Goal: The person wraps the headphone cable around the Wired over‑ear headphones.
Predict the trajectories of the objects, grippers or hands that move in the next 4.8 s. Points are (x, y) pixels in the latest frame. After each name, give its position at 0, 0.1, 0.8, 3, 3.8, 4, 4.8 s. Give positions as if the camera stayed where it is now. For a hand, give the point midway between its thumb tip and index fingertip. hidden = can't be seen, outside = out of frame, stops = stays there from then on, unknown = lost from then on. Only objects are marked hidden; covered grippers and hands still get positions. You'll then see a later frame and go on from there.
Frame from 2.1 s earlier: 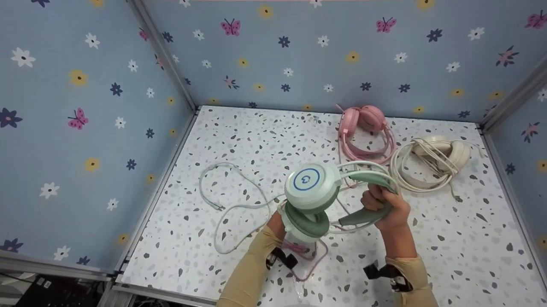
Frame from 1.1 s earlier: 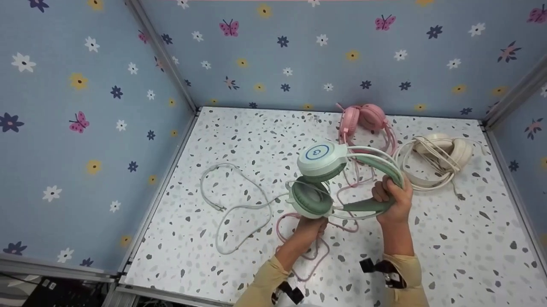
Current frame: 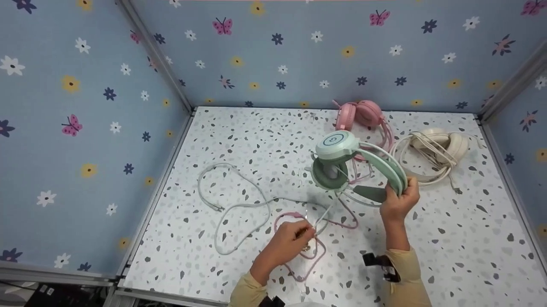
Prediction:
mint green wired headphones: (350, 166) (348, 168) (360, 168) (332, 181) (365, 155) (366, 156) (357, 168)
left hand: (308, 231) (308, 230) (299, 223) (309, 203) (317, 211) (315, 213) (293, 202)
right hand: (387, 179) (389, 178) (401, 183) (378, 176) (404, 155) (406, 157) (383, 163)

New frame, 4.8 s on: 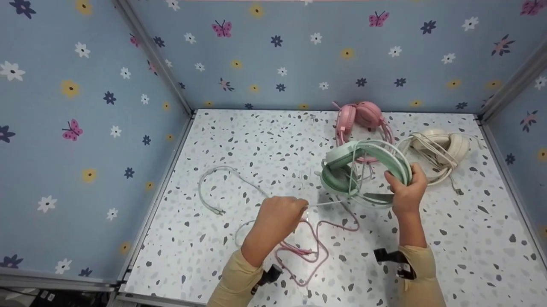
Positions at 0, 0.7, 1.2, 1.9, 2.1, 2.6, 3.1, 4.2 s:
mint green wired headphones: (359, 171) (330, 203) (331, 214) (346, 175) (347, 166) (364, 149) (368, 149) (330, 189)
left hand: (295, 206) (311, 167) (321, 175) (320, 193) (322, 198) (319, 214) (315, 218) (296, 183)
right hand: (384, 166) (357, 184) (366, 183) (393, 167) (396, 162) (411, 149) (407, 151) (357, 177)

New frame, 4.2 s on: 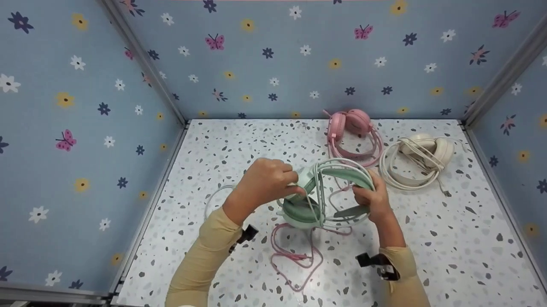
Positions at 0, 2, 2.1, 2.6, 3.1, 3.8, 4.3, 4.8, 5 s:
mint green wired headphones: (322, 193) (323, 191) (327, 184) (354, 166) (351, 174) (326, 201) (320, 214) stops
left hand: (289, 187) (304, 222) (309, 220) (311, 226) (305, 218) (296, 195) (303, 189) stops
right hand: (348, 180) (365, 186) (369, 181) (392, 167) (382, 169) (349, 185) (346, 195) (351, 192) (354, 192)

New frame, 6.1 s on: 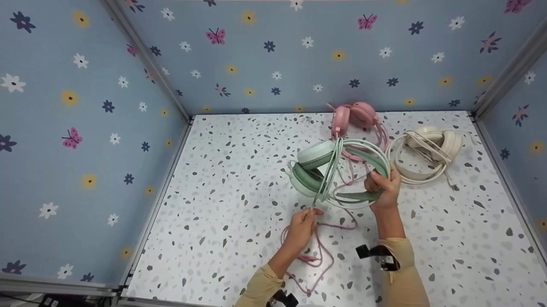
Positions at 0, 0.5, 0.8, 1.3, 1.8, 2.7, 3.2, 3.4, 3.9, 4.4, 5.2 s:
mint green wired headphones: (333, 172) (324, 178) (317, 181) (310, 182) (295, 175) (254, 147) (251, 147) stops
left hand: (312, 210) (308, 204) (303, 204) (301, 200) (278, 186) (236, 153) (229, 151) (231, 154) (230, 159) (245, 200) (255, 214)
right hand: (366, 167) (352, 180) (342, 188) (331, 194) (309, 201) (325, 219) (330, 222) (328, 222) (326, 226) (330, 227) (334, 227)

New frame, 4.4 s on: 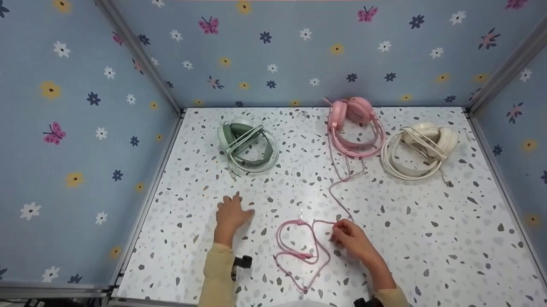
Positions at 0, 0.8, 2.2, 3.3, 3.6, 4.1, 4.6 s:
pink wired headphones: (355, 125) (355, 125) (353, 128) (335, 162) (337, 159) (332, 160) (333, 169)
left hand: (239, 197) (250, 211) (248, 210) (302, 185) (300, 192) (292, 179) (277, 163)
right hand: (327, 225) (331, 224) (348, 151) (313, 182) (326, 173) (348, 163) (363, 160)

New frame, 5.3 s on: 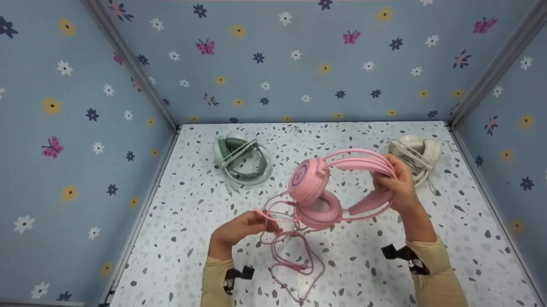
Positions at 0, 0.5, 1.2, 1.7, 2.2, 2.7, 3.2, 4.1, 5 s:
pink wired headphones: (334, 189) (323, 208) (319, 182) (326, 167) (334, 170) (347, 168) (354, 167) (332, 186) (317, 209)
left hand: (261, 222) (264, 190) (311, 193) (312, 200) (297, 214) (278, 213) (262, 215) (267, 171) (282, 147)
right hand: (370, 168) (358, 180) (359, 166) (360, 160) (365, 165) (382, 166) (387, 165) (362, 176) (345, 188)

